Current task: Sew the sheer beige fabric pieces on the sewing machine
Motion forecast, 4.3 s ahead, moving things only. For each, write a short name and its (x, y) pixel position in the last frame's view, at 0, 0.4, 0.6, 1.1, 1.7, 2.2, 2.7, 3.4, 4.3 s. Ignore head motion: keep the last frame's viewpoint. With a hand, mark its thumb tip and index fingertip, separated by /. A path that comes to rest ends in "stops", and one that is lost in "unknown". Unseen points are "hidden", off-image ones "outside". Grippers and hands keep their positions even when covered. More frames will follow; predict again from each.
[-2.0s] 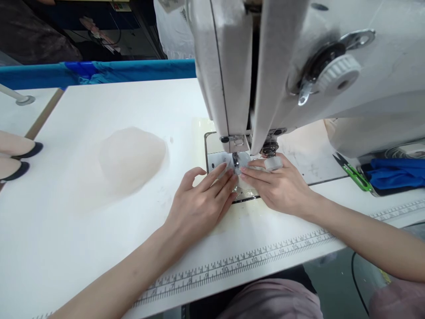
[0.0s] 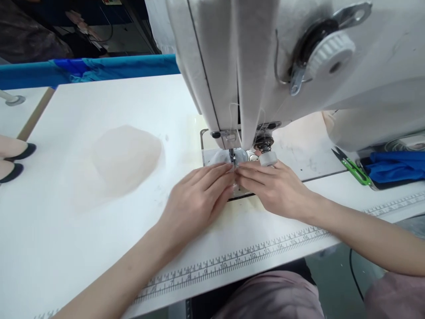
sheer beige fabric piece: (234, 168) (234, 169) (234, 168) (233, 169) (232, 170) (233, 169) (232, 168) (231, 166) (227, 163)
left hand: (227, 187)/(233, 173) (237, 187)/(235, 171) (239, 189)/(237, 169) (240, 190)/(239, 168) (235, 197)/(239, 182) (234, 195)/(238, 183) (235, 192)/(237, 176) (233, 195)/(234, 180) (215, 172)/(220, 160)
right hand: (253, 181)/(238, 182) (256, 177)/(242, 178) (257, 175)/(243, 173) (258, 174)/(244, 172) (252, 179)/(239, 176) (256, 180)/(240, 179) (258, 175)/(240, 173) (258, 176)/(240, 176) (257, 172)/(239, 167)

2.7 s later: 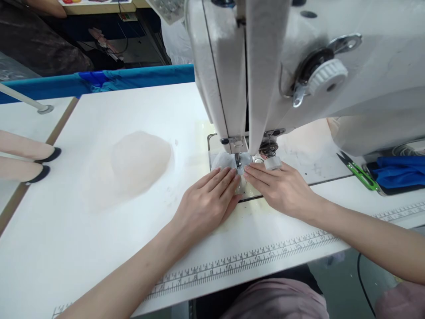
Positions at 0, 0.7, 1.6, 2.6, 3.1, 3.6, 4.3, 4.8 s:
sheer beige fabric piece: (238, 171) (236, 169) (233, 165) (116, 176) (145, 162) (136, 162) stops
sheer beige fabric piece: hidden hidden hidden hidden hidden hidden (302, 137) (292, 137)
left hand: (240, 194)/(242, 179) (238, 197)/(239, 183) (222, 175)/(226, 163) (55, 145)/(83, 153) (102, 144)/(106, 138) (172, 189)/(179, 189) (316, 177)/(313, 174) (320, 175)/(320, 170)
right hand: (263, 178)/(245, 176) (263, 179)/(245, 179) (262, 175)/(245, 170) (124, 147)/(132, 156) (159, 137)/(156, 132) (293, 180)/(277, 182) (332, 146)/(318, 144) (314, 131)/(308, 136)

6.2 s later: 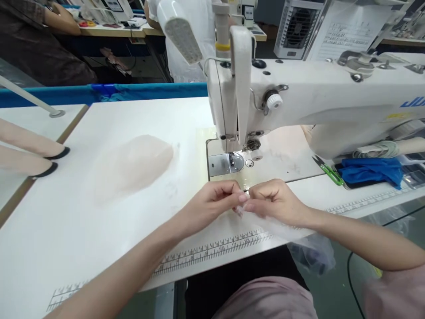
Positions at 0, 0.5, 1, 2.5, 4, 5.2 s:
sheer beige fabric piece: (262, 217) (252, 202) (245, 198) (235, 195) (231, 200) (231, 225)
left hand: (251, 194)/(239, 208) (238, 182)/(237, 181) (239, 183)/(228, 186) (228, 182)/(221, 184) (232, 185)/(234, 176) (237, 206)/(233, 213)
right hand: (241, 211)/(272, 211) (246, 182)/(252, 192) (243, 193)/(242, 187) (239, 184)/(234, 181) (242, 189)/(238, 188) (243, 205)/(243, 208)

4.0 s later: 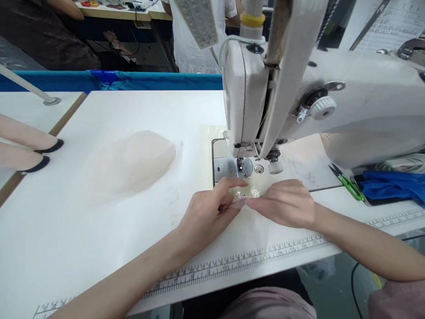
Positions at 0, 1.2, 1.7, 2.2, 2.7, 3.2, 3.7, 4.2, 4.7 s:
sheer beige fabric piece: (242, 217) (240, 247) (243, 199) (248, 196) (247, 193) (245, 190) (244, 186) (244, 183) (243, 181)
left hand: (242, 198)/(246, 188) (247, 223)/(242, 231) (238, 196)/(237, 180) (246, 206)/(252, 193) (243, 199)/(248, 188) (241, 196)/(246, 184) (242, 193)/(246, 179) stops
right hand: (254, 203)/(250, 203) (256, 225)/(255, 228) (246, 184)/(243, 187) (249, 177)/(248, 178) (255, 175)/(250, 163) (251, 186)/(247, 174) (250, 181)/(248, 171) stops

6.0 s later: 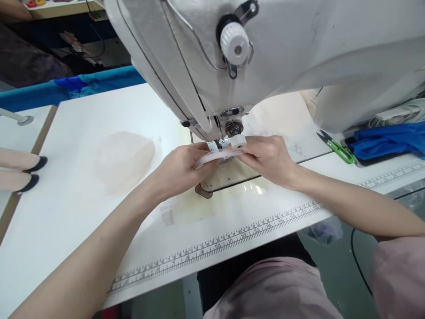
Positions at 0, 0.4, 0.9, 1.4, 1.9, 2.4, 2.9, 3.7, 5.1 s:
sheer beige fabric piece: (220, 156) (221, 175) (222, 179) (220, 171) (221, 164) (220, 164) (219, 163) (219, 160) (219, 157)
left hand: (220, 159)/(216, 170) (217, 181)/(217, 190) (220, 204)/(232, 186) (221, 194)/(229, 176) (215, 174)/(224, 158) (218, 187)/(228, 172) (218, 183)/(226, 170) (216, 178)/(223, 165) (215, 170)/(219, 157)
right hand: (234, 147)/(229, 151) (239, 169)/(234, 174) (238, 177)/(241, 186) (237, 168)/(236, 176) (233, 153)/(231, 159) (233, 168)/(232, 175) (232, 166)/(229, 171) (230, 169)/(226, 163) (228, 164)/(226, 157)

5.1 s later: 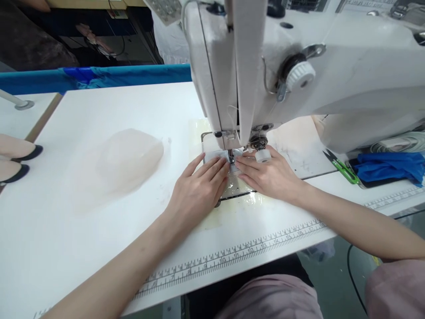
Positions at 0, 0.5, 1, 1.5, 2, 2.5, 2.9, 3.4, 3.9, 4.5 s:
left hand: (227, 178)/(231, 165) (218, 176)/(223, 169) (231, 186)/(235, 172) (234, 191)/(238, 171) (235, 190)/(237, 170) (229, 195)/(236, 186) (228, 196)/(242, 181) (230, 196)/(237, 183) (229, 192)/(237, 178) (233, 196)/(234, 180)
right hand: (240, 173)/(237, 165) (250, 174)/(238, 179) (253, 171)/(241, 171) (247, 172)/(238, 165) (247, 171)/(239, 165) (241, 211)/(243, 184) (247, 185)/(241, 187) (247, 184)/(240, 187) (246, 180)/(238, 180) (246, 180)/(238, 179)

